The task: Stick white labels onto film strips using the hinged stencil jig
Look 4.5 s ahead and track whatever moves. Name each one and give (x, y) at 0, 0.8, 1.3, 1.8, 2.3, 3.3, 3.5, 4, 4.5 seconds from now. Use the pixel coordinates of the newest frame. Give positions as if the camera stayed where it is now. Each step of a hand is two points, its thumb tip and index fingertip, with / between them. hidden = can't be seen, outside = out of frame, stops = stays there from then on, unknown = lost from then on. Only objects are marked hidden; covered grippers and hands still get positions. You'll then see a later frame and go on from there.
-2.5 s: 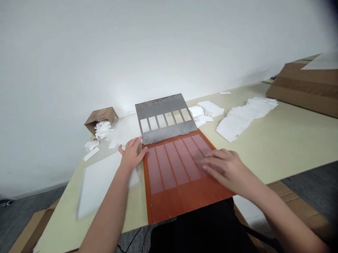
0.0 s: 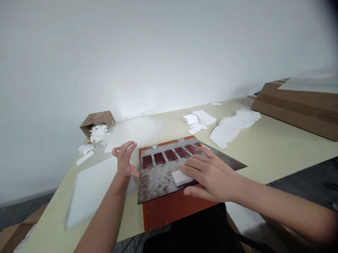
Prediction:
gray metal hinged stencil plate: (174, 166) (173, 164) (178, 177) (179, 177) (180, 174) stops
small stack of white labels: (195, 129) (195, 129) (195, 129) (195, 129) (195, 129) (192, 130) (192, 130) (194, 126) (180, 123)
left hand: (137, 174)/(136, 144) (125, 164)/(122, 139) (127, 155)/(129, 142) (128, 151)/(131, 141) (129, 150)/(132, 142) (130, 150)/(131, 142) (131, 149)/(132, 141) (132, 149)/(132, 142) (138, 147)/(135, 142)
right hand: (182, 188)/(182, 172) (182, 172)/(188, 168) (184, 200)/(188, 189) (183, 205)/(187, 192) (200, 127)/(198, 125) (196, 133)/(191, 131) (198, 133)/(193, 130) (200, 130)/(194, 126) (181, 129)/(185, 125)

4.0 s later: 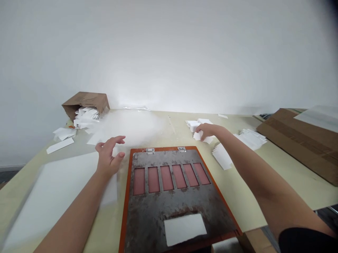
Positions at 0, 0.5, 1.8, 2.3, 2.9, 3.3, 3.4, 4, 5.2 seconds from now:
small stack of white labels: (198, 136) (186, 131) (141, 154) (139, 153) stops
left hand: (122, 152)/(124, 139) (130, 150)/(128, 141) (137, 150)/(140, 144) stops
right hand: (202, 141)/(196, 134) (185, 136)/(190, 133) (152, 149)/(148, 147) (142, 171)/(142, 170) (142, 172)/(142, 171) (144, 171)/(143, 172) (146, 170)/(143, 167) (132, 193)/(135, 173) (141, 190)/(141, 173)

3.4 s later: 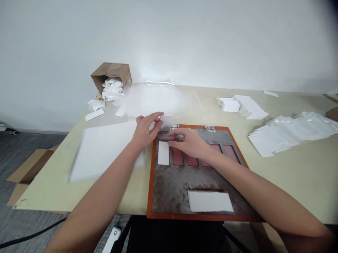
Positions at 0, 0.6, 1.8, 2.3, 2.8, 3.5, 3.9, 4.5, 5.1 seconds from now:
right hand: (170, 142)/(167, 140) (156, 161)/(158, 144) (164, 160)/(164, 145) (172, 135)/(169, 120) (177, 127)/(173, 120) (182, 143)/(179, 143) (182, 144)/(179, 143) (182, 140)/(180, 139) (177, 154)/(178, 151)

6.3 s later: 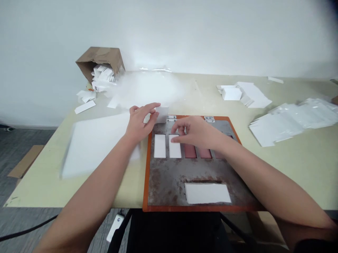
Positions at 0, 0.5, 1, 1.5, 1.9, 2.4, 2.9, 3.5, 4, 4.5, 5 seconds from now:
small stack of white labels: (162, 115) (163, 117) (162, 115) (162, 115) (163, 115) (163, 115) (182, 121) (208, 139) (203, 144) stops
white rectangular label: hidden hidden (169, 124) (192, 143) (190, 145) stops
left hand: (156, 113)/(159, 107) (159, 116)/(162, 109) (159, 115)/(160, 109) (160, 117)/(160, 108) (160, 116)/(160, 108) (160, 117)/(160, 108) (176, 121)/(180, 112) (172, 114)/(173, 106) stops
right hand: (172, 139)/(174, 136) (178, 121)/(167, 109) (179, 117)/(178, 118) (195, 134)/(193, 133) (194, 135)/(192, 135) (195, 133)/(191, 127) (204, 122)/(200, 113) (212, 131)/(212, 130) (208, 135)/(207, 134) stops

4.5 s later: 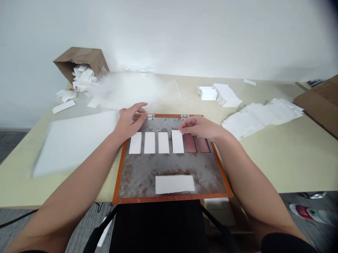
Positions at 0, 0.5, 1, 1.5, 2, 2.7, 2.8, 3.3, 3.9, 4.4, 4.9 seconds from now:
small stack of white labels: hidden hidden hidden hidden hidden (210, 95) (210, 94) (155, 113) (152, 115) stops
white rectangular label: hidden hidden hidden hidden hidden hidden hidden hidden hidden (182, 124) (193, 140)
right hand: (180, 132)/(180, 132) (181, 131)/(180, 133) (181, 134)/(180, 131) (211, 98)/(210, 96) (208, 98)/(206, 97) (210, 97)/(209, 97) (211, 96)/(210, 98) (157, 111)/(164, 109) (161, 116)/(156, 110) (188, 118)/(189, 114) (195, 132)/(195, 131)

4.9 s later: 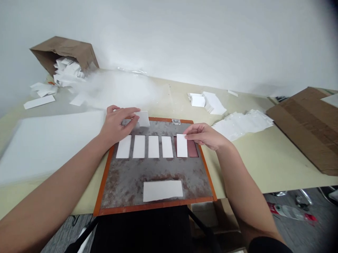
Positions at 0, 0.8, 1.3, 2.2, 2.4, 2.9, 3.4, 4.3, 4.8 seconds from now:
right hand: (185, 137)/(185, 136) (184, 139)/(184, 137) (183, 139)/(184, 137) (182, 139)/(181, 139) (182, 139)/(181, 139) (181, 150)/(182, 143) stops

